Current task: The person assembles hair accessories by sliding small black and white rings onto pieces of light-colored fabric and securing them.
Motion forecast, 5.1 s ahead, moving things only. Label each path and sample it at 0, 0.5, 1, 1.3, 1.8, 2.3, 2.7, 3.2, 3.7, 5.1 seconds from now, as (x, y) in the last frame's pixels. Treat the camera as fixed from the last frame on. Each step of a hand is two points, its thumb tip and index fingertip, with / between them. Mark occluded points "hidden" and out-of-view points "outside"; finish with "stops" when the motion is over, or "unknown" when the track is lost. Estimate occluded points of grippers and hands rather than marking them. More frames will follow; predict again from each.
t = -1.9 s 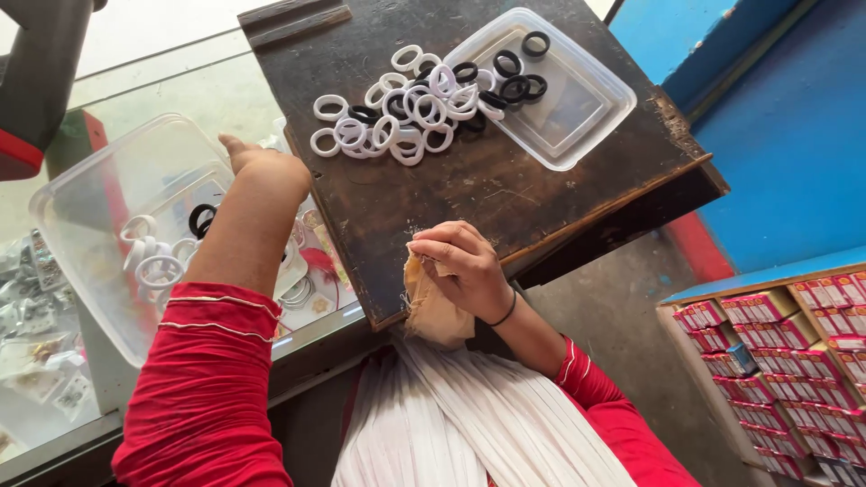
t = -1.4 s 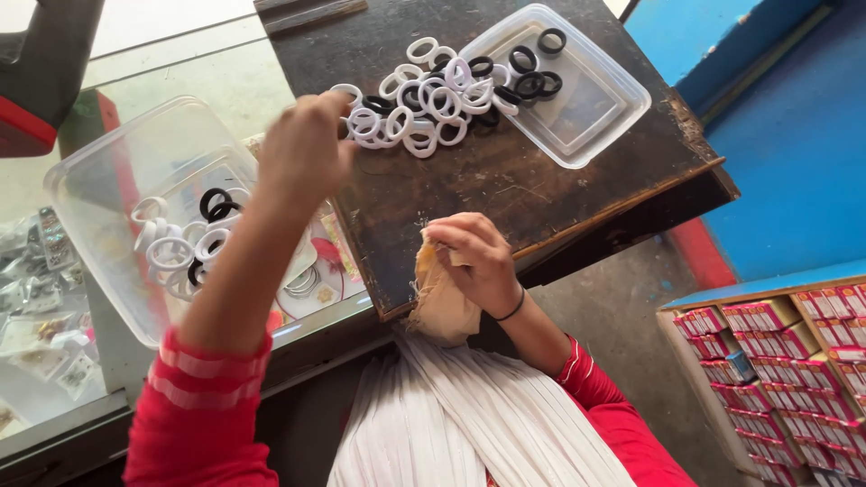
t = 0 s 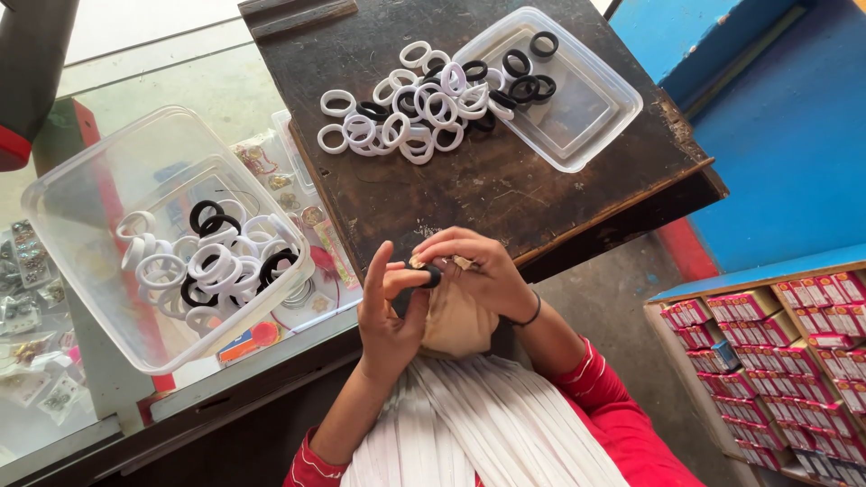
beige cloth: (456, 317) (446, 324) (434, 320) (431, 323) (437, 322) (463, 297) (471, 293) (472, 298) (469, 294) (442, 310)
black hair tie: (429, 276) (423, 278) (409, 262) (410, 263) (413, 260) (307, 280) (208, 298) stops
left hand: (421, 290)/(388, 245) (425, 291)/(414, 267) (406, 281)/(400, 252) (412, 278)/(405, 255) (409, 275)/(400, 250) (271, 265)/(270, 264) (319, 227)/(325, 221) (390, 134)/(385, 131) (402, 154)/(396, 151) (424, 271)/(436, 244)
right hand: (438, 268)/(422, 261) (428, 285)/(420, 261) (433, 269)/(432, 259) (427, 286)/(417, 274) (426, 281)/(418, 269) (474, 234)/(469, 222) (475, 216)/(473, 204) (465, 236)/(464, 213) (473, 225)/(466, 207) (448, 246)/(429, 229)

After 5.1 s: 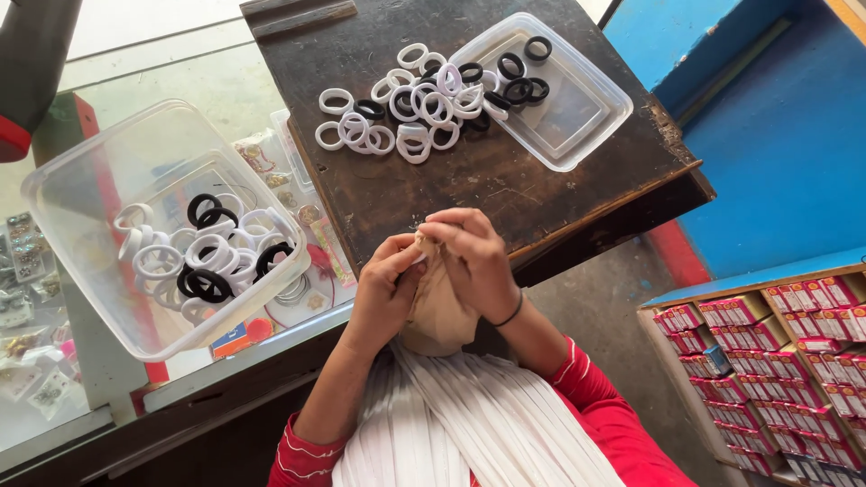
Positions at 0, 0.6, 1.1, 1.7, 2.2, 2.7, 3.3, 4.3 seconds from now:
beige cloth: (438, 306) (441, 316) (454, 322) (492, 332) (474, 325) (463, 292) (460, 290) (451, 302)
white hair tie: hidden (420, 256) (425, 274) (467, 286) (427, 272) (303, 286) (160, 303) (160, 303)
left hand: (422, 268)/(433, 241) (417, 264)/(425, 254) (416, 285)/(432, 301) (463, 300)/(466, 288) (428, 286)/(429, 282) (249, 219)/(243, 224) (362, 130)/(352, 131) (430, 266)/(430, 255)
right hand: (445, 243)/(426, 226) (435, 260)/(421, 239) (449, 263)/(441, 251) (473, 280)/(466, 263) (453, 285)/(445, 272) (458, 231)/(460, 217) (441, 245)/(438, 229) (447, 252)/(435, 231)

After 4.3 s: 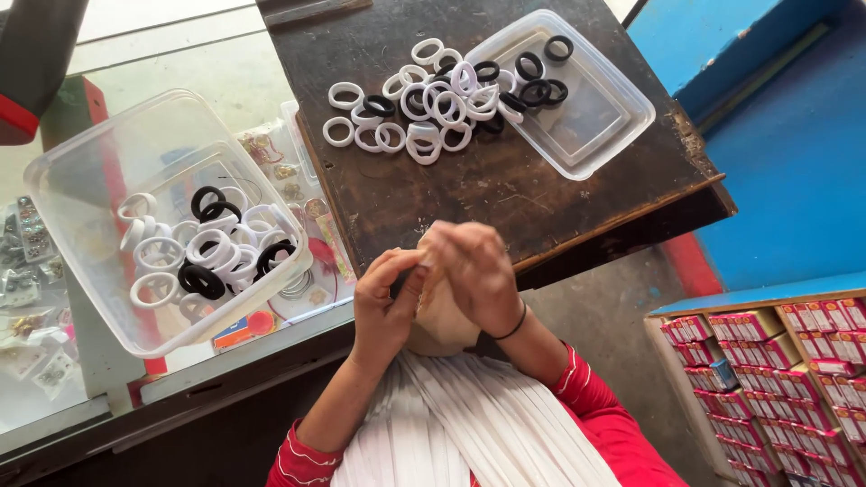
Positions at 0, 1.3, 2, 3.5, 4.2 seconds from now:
beige cloth: (444, 308) (435, 323) (429, 305) (490, 284) (492, 289)
white hair tie: hidden (415, 266) (394, 253) (194, 276) (194, 276)
left hand: (425, 270)/(426, 259) (408, 273)/(410, 266) (381, 271)/(386, 267) (417, 166)/(417, 161) (436, 256)/(434, 247)
right hand: (444, 258)/(432, 236) (428, 270)/(424, 241) (428, 245)/(421, 234) (489, 222)/(491, 210) (506, 223)/(506, 214)

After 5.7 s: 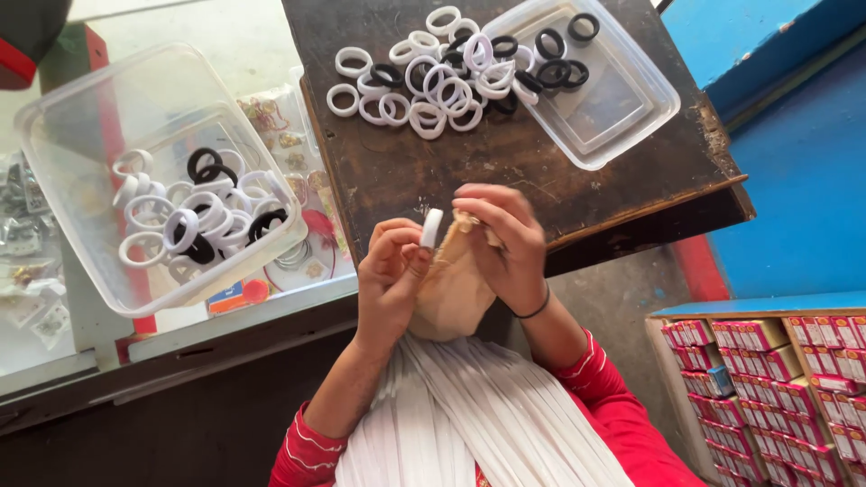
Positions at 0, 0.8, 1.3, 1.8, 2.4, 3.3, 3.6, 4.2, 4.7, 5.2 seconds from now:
beige cloth: (452, 287) (451, 298) (438, 305) (452, 285) (466, 274) (440, 289) (446, 288) (453, 295) (439, 296) (435, 300)
white hair tie: (432, 229) (421, 231) (416, 232) (236, 207) (241, 219) stops
white hair tie: hidden hidden hidden hidden hidden hidden (439, 223) (448, 241) (434, 229) hidden
left hand: (426, 251)/(425, 239) (412, 247)/(412, 243) (407, 241)/(404, 239) (241, 218)/(227, 220) (461, 106)/(464, 99) (441, 243)/(448, 227) (434, 236)/(441, 219) (437, 250)/(443, 232) (437, 244)/(437, 228) (434, 243)/(436, 225)
right hand: (468, 219)/(460, 200) (442, 246)/(430, 227) (432, 265)/(421, 247) (473, 218)/(457, 200) (496, 200)/(492, 188) (453, 243)/(440, 226) (466, 231)/(459, 216) (456, 234)/(445, 219) (448, 240)/(434, 224) (441, 244)/(424, 228)

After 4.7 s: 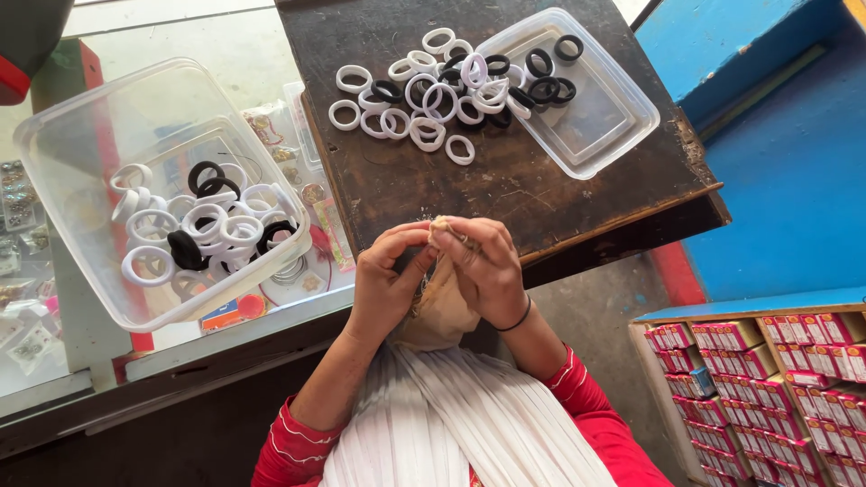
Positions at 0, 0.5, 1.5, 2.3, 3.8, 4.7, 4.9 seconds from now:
beige cloth: (441, 300) (437, 305) (443, 303) (437, 305) (447, 300) (467, 278) (437, 301)
white hair tie: (432, 237) hidden hidden hidden hidden (217, 216) (217, 216)
white hair tie: (460, 150) (460, 150) (460, 150) (460, 150) (460, 150) (434, 232) (435, 234)
left hand: (435, 251)/(435, 235) (432, 250)/(433, 233) (434, 253)/(432, 232) (431, 251)/(434, 232) (226, 221)/(198, 223) (428, 246)/(429, 236) (423, 253)/(424, 240)
right hand: (447, 247)/(435, 231) (440, 250)/(425, 235) (438, 247)/(428, 232) (451, 249)/(432, 229) (446, 251)/(424, 235) (490, 223)/(490, 208) (441, 263)/(438, 249)

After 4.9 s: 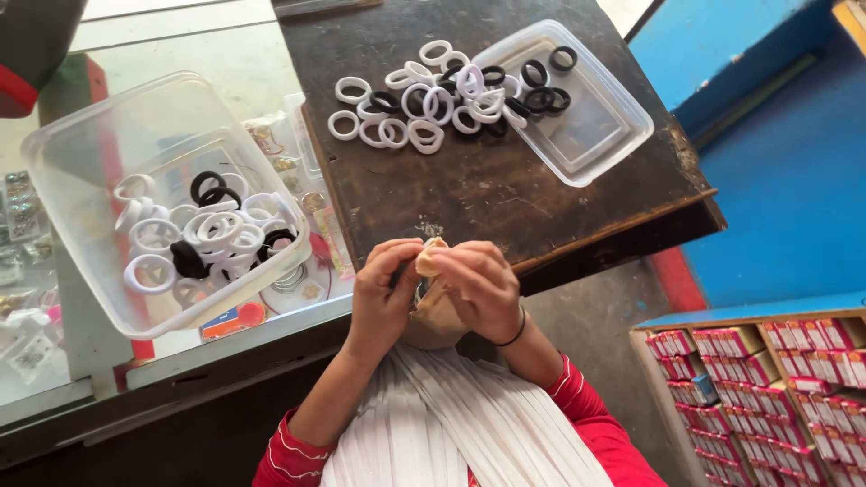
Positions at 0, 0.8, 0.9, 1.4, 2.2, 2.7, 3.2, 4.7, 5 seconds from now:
beige cloth: (436, 311) (449, 309) (449, 307) (435, 312) (442, 312) (461, 290) (459, 295) (448, 316) (453, 295)
white hair tie: (433, 245) (429, 261) (432, 260) (431, 260) (428, 259) (427, 253) (430, 255) (400, 245) (314, 231)
left hand: (421, 263)/(423, 250) (424, 262)/(420, 255) (420, 266)/(425, 262) (421, 267)/(421, 256) (433, 273)/(428, 256) (430, 269)/(428, 259) (430, 274)/(426, 265) (394, 253)/(405, 245) (339, 244)/(327, 245)
right hand: (439, 274)/(436, 260) (440, 257)/(439, 254) (441, 251)/(439, 248) (429, 262)/(424, 251) (440, 250)/(434, 240) (469, 218)/(463, 205) (463, 227)/(453, 214) (424, 267)/(419, 255) (444, 242)/(442, 233)

